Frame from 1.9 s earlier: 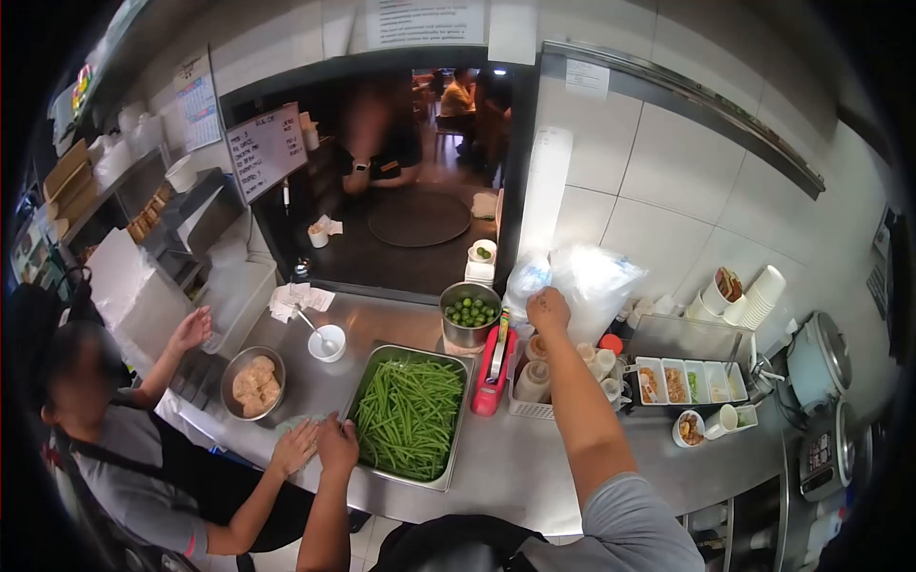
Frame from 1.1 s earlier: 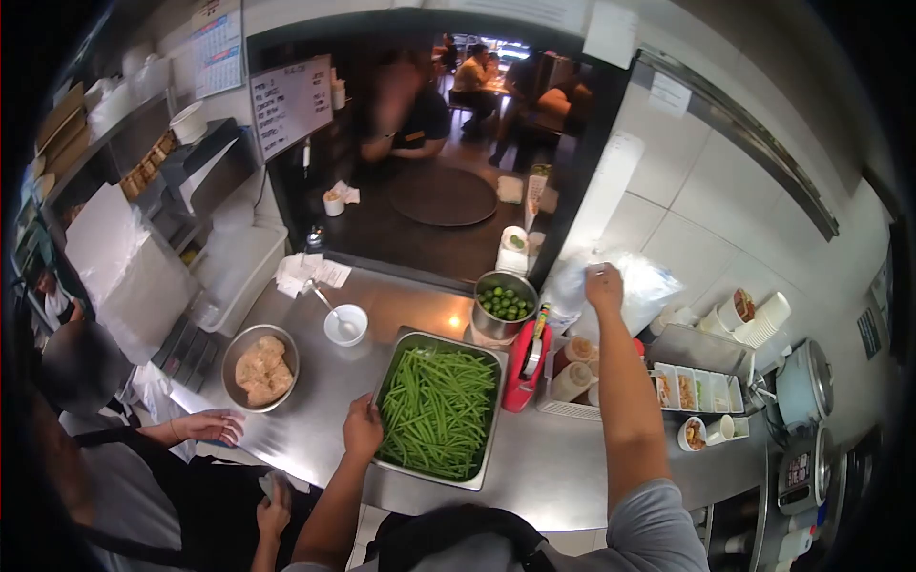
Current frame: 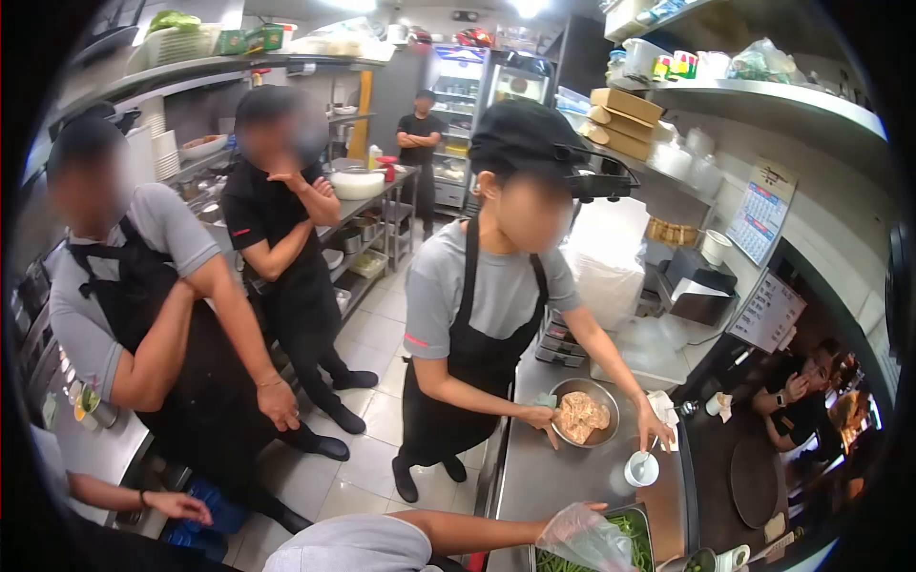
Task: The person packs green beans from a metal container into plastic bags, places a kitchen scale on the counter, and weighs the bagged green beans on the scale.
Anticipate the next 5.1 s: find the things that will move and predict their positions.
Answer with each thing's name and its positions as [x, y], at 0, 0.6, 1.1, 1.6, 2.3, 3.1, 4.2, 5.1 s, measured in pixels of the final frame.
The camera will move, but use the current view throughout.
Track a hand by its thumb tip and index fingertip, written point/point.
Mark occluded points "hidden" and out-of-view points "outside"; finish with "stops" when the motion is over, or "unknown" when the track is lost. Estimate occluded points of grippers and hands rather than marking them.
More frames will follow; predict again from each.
clear plastic bag: [584, 539] [566, 490] [619, 502] [621, 507] [622, 505] [624, 519] [594, 487] [587, 496]
left hand: [592, 526]/[604, 506] [577, 476]/[582, 472] [622, 487]/[634, 479] [624, 490]/[636, 483] [631, 488]/[637, 483] [634, 502]/[636, 497] [599, 466]/[603, 464] [593, 478]/[597, 474]
right hand: outside/[637, 567] [580, 564]/[623, 555] [602, 566]/[632, 557] [599, 566]/[621, 567] [620, 571]/[632, 566] [620, 571]/[624, 570] [635, 556]/[632, 556] [615, 563]/[615, 565]

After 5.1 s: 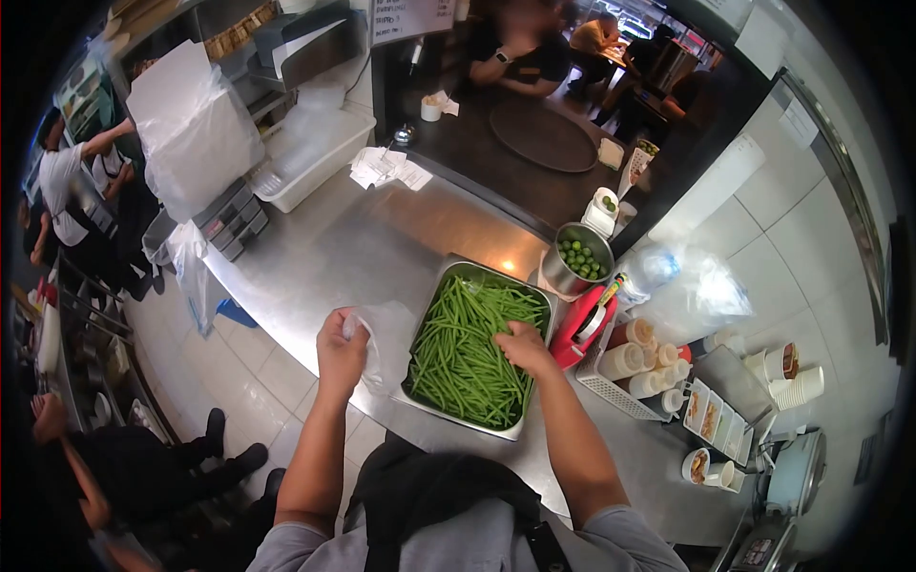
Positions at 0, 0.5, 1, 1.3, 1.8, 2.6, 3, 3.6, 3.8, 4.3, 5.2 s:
clear plastic bag: [384, 343] [408, 362] [414, 370] [413, 374] [460, 290] [490, 351] [482, 359] [467, 312] [480, 332] [507, 359] [527, 357]
handful of green beans: [508, 346] [522, 331] [510, 344] [513, 351] hidden hidden hidden [456, 395] [462, 400] [485, 422] [507, 399]
left hand: [365, 325]/[364, 316] [395, 340]/[396, 330] [405, 347]/[402, 338] [399, 350]/[400, 331] [425, 281]/[428, 276] [481, 335]/[481, 330] [471, 336]/[472, 332] [441, 293]/[443, 287] [454, 314]/[453, 315] [497, 357]/[502, 339] [512, 383]/[519, 373]
right hand: [497, 337]/[499, 336] [523, 324]/[518, 320] [500, 321]/[500, 330] [507, 327]/[500, 355] [470, 425]/[487, 440] [437, 396]/[443, 405] [423, 388]/[423, 397] [420, 389]/[419, 390] [438, 376]/[433, 373] [473, 393]/[475, 375] [523, 351]/[515, 359]

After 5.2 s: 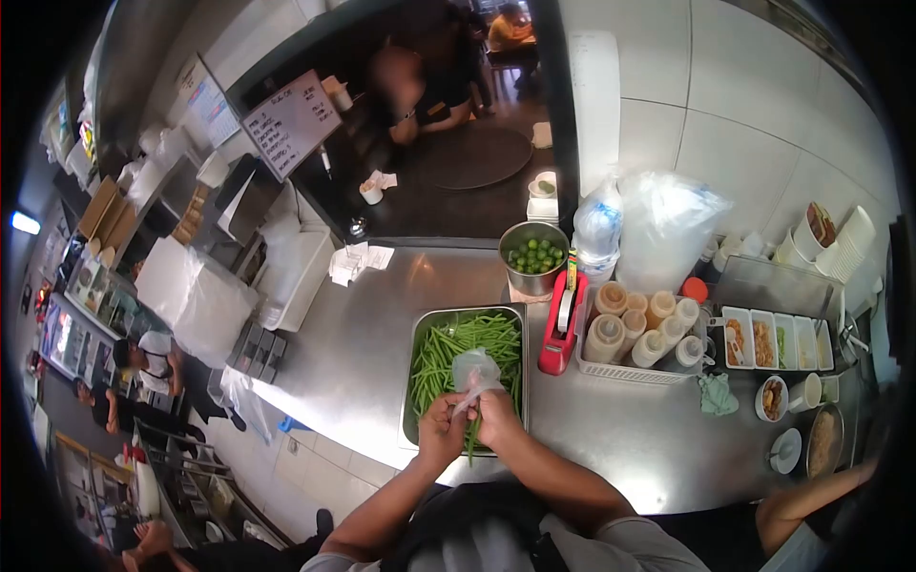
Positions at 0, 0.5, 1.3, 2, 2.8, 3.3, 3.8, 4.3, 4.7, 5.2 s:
clear plastic bag: [475, 378] [477, 379] [459, 401] [448, 389] [341, 358] [357, 372] [369, 410] [378, 409] [376, 409] [369, 406]
handful of green beans: [474, 422] [482, 402] [445, 402] [438, 386] [336, 366] [359, 377] [371, 414] [382, 413] [379, 414] [372, 411]
left hand: [466, 407]/[467, 395] [474, 415]/[476, 405] [424, 383]/[426, 401] [437, 431]/[431, 425] [317, 348]/[325, 354] [328, 373]/[334, 382] [346, 405]/[354, 413] [355, 406]/[360, 415] [352, 406]/[359, 413] [345, 401]/[353, 410]
right hand: [473, 374]/[470, 383] [464, 363]/[461, 361] [437, 390]/[435, 381] [444, 376]/[444, 373] [464, 413]/[487, 377] [458, 403]/[465, 375] [449, 396]/[459, 385] [467, 388]/[482, 377] [472, 380]/[483, 374] [473, 373]/[485, 366]

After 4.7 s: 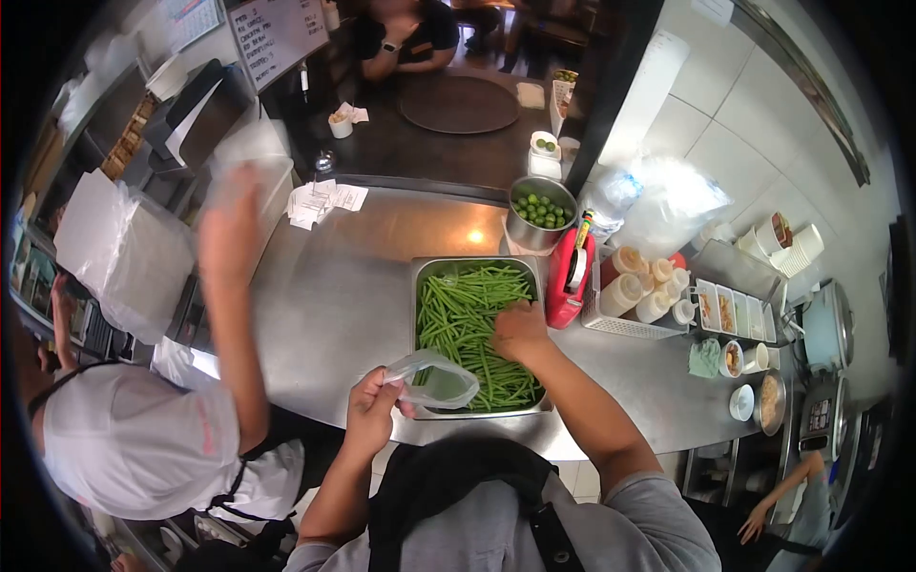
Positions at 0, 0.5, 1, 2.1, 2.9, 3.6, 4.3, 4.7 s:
clear plastic bag: [432, 380] [429, 378] [437, 376] [461, 357] [441, 354] [457, 366] [477, 362] [471, 359]
handful of green beans: [508, 337] [516, 327] [515, 317] [504, 403] [480, 393] [468, 373] [462, 354] [448, 357]
left hand: [398, 381]/[408, 388] [393, 377]/[403, 386] [405, 374]/[412, 387] [481, 373]/[477, 366] [459, 370]/[459, 366] [493, 382]/[488, 372] [455, 371]/[441, 364] [501, 404]/[482, 398]
right hand: [500, 336]/[509, 329] [503, 328]/[509, 320] [498, 320]/[502, 314] [472, 368]/[482, 392] [467, 354]/[462, 358] [438, 359]/[437, 359] [451, 373]/[444, 340] [451, 352]/[456, 334]

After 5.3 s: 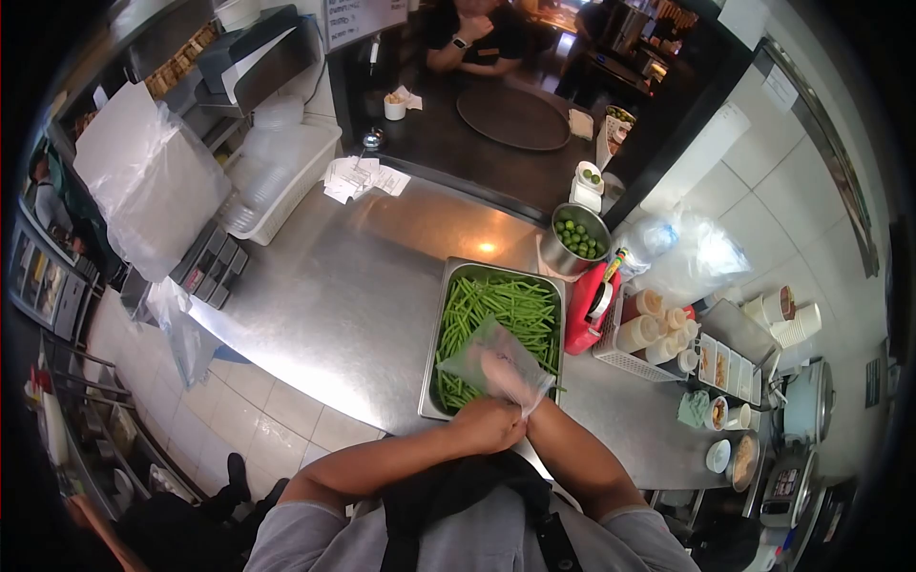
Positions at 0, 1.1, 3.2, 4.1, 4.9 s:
clear plastic bag: [497, 366] [499, 302] hidden [480, 330] [478, 339]
handful of green beans: [469, 360] [496, 306] hidden [476, 336] [473, 344]
left hand: [524, 423]/[513, 424] [485, 318]/[494, 339] unknown
right hand: [471, 355]/[469, 354] [510, 387]/[518, 348] [539, 333]/[536, 330] [541, 341]/[547, 336] [549, 330]/[549, 334]

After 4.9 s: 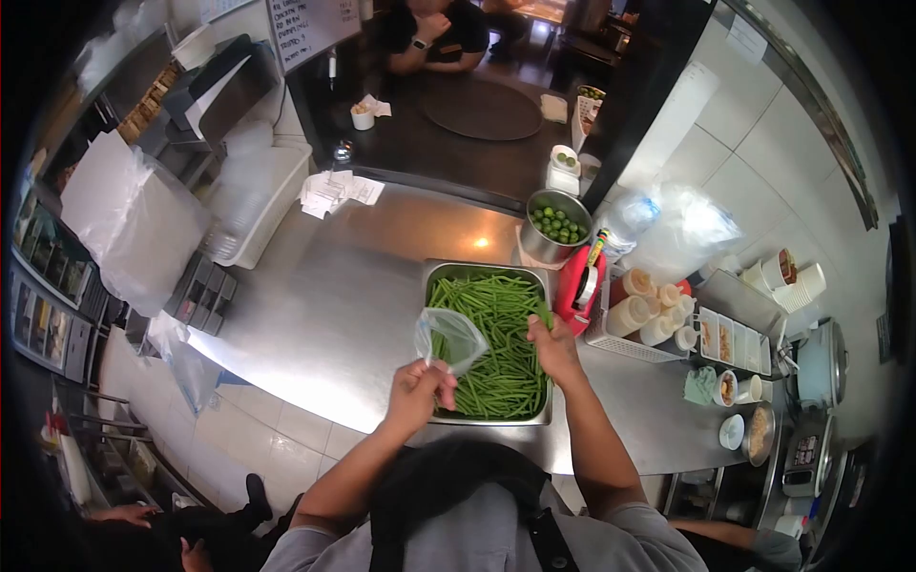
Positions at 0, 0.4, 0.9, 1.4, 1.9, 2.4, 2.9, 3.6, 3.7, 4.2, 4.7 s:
clear plastic bag: [449, 340] [451, 364] [441, 362] [452, 375] [461, 379] [457, 366] [456, 367] [451, 338] [451, 337] [468, 351] [465, 343]
handful of green beans: [544, 317] [505, 390] [494, 398] [470, 386] [457, 381] [449, 372] [442, 367] hidden hidden hidden hidden
left hand: [439, 364]/[449, 382] [478, 402]/[475, 415] [461, 395]/[459, 410] [492, 428]/[478, 432] [501, 420]/[486, 425] [491, 408]/[485, 413] [486, 398]/[491, 406] [440, 360]/[449, 388] [440, 361]/[450, 389] [459, 375]/[465, 398] [467, 371]/[473, 393]
right hand: [528, 323]/[530, 327] [486, 393]/[483, 392] [466, 394]/[471, 376] [450, 378]/[449, 374] [457, 387]/[448, 369] [444, 363]/[442, 351] [445, 367]/[444, 360] [505, 357]/[515, 343] [505, 356]/[514, 343] [504, 311]/[501, 276] [502, 319]/[510, 304]

